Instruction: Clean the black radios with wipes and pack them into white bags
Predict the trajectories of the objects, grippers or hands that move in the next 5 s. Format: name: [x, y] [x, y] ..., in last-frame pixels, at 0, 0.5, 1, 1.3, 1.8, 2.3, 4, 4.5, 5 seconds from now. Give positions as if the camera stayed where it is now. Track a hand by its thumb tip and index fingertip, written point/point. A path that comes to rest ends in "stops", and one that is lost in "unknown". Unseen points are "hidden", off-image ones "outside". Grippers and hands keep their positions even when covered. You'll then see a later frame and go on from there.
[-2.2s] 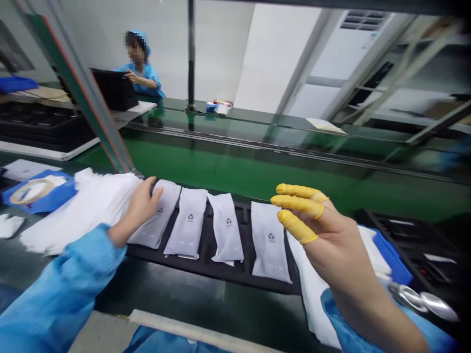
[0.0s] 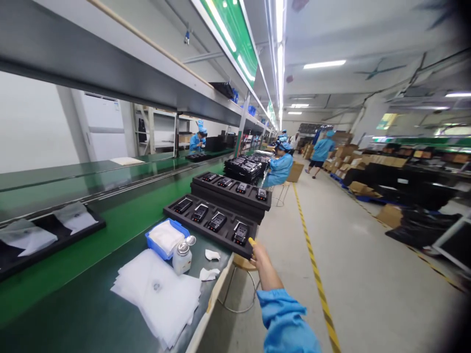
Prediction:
black foam radio tray: [210, 221] [209, 212] [205, 209] [205, 210] [203, 208] [184, 204] outside outside outside
black radio: [240, 232] [235, 214] [224, 211] [223, 209] [215, 205] [189, 204] hidden hidden hidden
black radio: [216, 222] [214, 210] [206, 206] [206, 204] [200, 201] [186, 189] outside outside hidden
black radio: [199, 212] [197, 205] [191, 203] [191, 201] [188, 198] [183, 183] outside outside outside
black radio: [183, 205] [182, 202] [180, 198] [183, 196] [182, 193] [182, 177] outside outside outside
right hand: [250, 230]/[254, 229] [243, 216]/[238, 215] [224, 215]/[224, 217] [230, 218]/[226, 220] [235, 203]/[228, 204] [230, 195]/[223, 198] unknown

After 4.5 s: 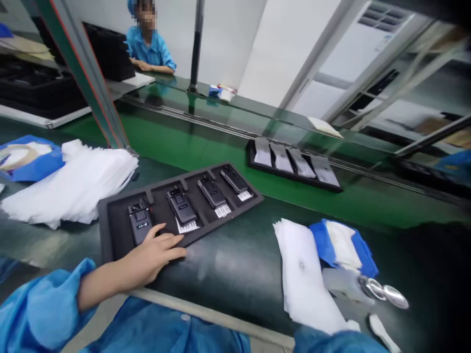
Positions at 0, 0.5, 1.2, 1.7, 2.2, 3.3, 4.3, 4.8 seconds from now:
black foam radio tray: [180, 214] [188, 239] [196, 212] [193, 215] stops
black radio: [141, 222] [135, 253] [158, 196] [154, 200] stops
black radio: [180, 205] [181, 236] [191, 207] stops
black radio: [211, 191] [218, 223] [225, 219] [223, 217] [223, 217] [217, 206] [220, 214] [221, 214]
black radio: [233, 179] [245, 210] [262, 226] [257, 225] [257, 225] [248, 223] [242, 215] [244, 213]
left hand: [163, 255]/[185, 258] [147, 305]/[171, 314] [151, 234]/[154, 247] unknown

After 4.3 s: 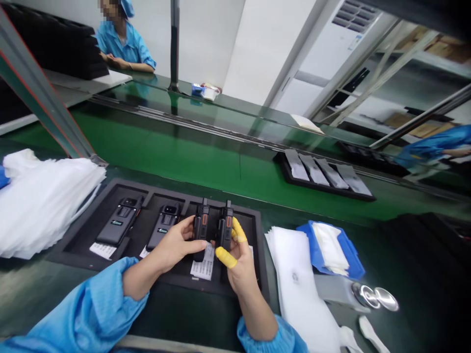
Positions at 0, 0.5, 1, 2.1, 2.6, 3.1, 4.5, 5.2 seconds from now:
black radio: [201, 229] [203, 229] [203, 230] [190, 228] [192, 229] hidden [195, 235] [201, 236]
black radio: [225, 228] [227, 226] [229, 226] [234, 235] [236, 237] [231, 243] [234, 246] [236, 254]
left hand: [209, 246]/[207, 222] [210, 244]/[207, 220] [210, 247]/[207, 220] [187, 210]/[198, 226] [184, 208]/[204, 217] unknown
right hand: [218, 250]/[233, 221] [219, 248]/[234, 220] [220, 248]/[238, 219] [257, 235]/[230, 228] [252, 231]/[235, 227] [242, 232]/[226, 232] [247, 233]/[226, 239] [250, 251]/[245, 236]

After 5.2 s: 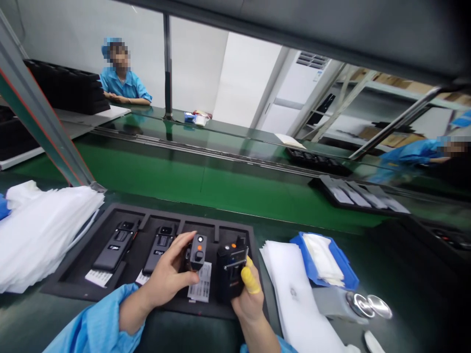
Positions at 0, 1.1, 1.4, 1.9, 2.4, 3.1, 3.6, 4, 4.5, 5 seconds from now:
black radio: [117, 246] [117, 246] [117, 246] [125, 232] [122, 241] [145, 247] [150, 248] [151, 246] [152, 251] [143, 250]
black radio: [159, 250] [159, 250] [159, 250] [159, 250] [152, 256] [173, 251] [186, 244] [191, 243] [188, 246] [182, 250]
black radio: [196, 252] [201, 237] [204, 233] [195, 231] stops
black radio: [231, 270] [239, 245] [235, 237] [233, 244] stops
left hand: [198, 274]/[195, 233] [206, 241]/[193, 210] [213, 232]/[202, 209] [142, 238]/[136, 223] [126, 249]/[118, 227] [146, 268]/[143, 228] [155, 266]/[148, 227] [156, 265]/[151, 228] [153, 273]/[149, 229] [134, 250]/[146, 243]
right hand: [244, 265]/[239, 252] [243, 237]/[248, 225] [239, 231]/[241, 222] [204, 253]/[205, 238] [148, 266]/[171, 252] [176, 258]/[190, 239] [183, 262]/[201, 233] [186, 258]/[210, 232] [185, 261]/[207, 236] [201, 250]/[201, 242]

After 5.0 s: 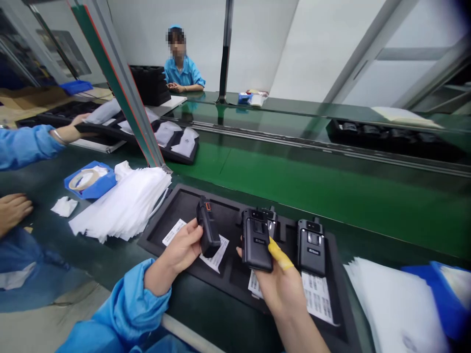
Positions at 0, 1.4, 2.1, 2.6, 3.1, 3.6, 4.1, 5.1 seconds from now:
black radio: [257, 239] [263, 241] [250, 244] [250, 247] [251, 246] [253, 243] [253, 243] [249, 248]
left hand: [204, 228]/[210, 222] [207, 248]/[203, 203] [218, 261]/[205, 207] [219, 260]/[204, 207] [219, 258]/[205, 206] [220, 255]/[206, 206] [216, 250]/[206, 206] [203, 245]/[206, 211]
right hand: [270, 243]/[266, 233] [264, 250]/[260, 239] [258, 252]/[254, 240] [258, 252]/[254, 241] [258, 252]/[254, 241] [258, 252]/[254, 238] [257, 252]/[254, 240] [257, 255]/[256, 243]

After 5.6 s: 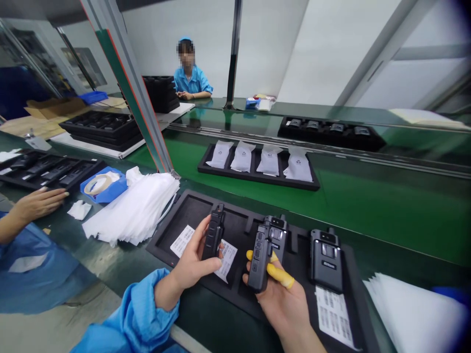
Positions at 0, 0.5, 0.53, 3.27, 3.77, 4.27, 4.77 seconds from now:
black radio: [213, 235] [217, 252] [217, 252] [196, 204] stops
black radio: [260, 257] [273, 248] [274, 247] [230, 218] stops
crumpled white wipe: hidden hidden hidden outside [297, 293] [285, 279] [282, 282]
left hand: [219, 261]/[210, 217] [215, 266]/[213, 242] [215, 267]/[214, 244] [250, 306]/[254, 283] [294, 294]/[289, 292] [279, 278]/[281, 284] [287, 302]/[286, 281]
right hand: [268, 264]/[264, 248] [265, 273]/[284, 243] [263, 274]/[284, 244] outside [315, 307]/[298, 296] [290, 300]/[297, 282] [293, 288]/[286, 291]

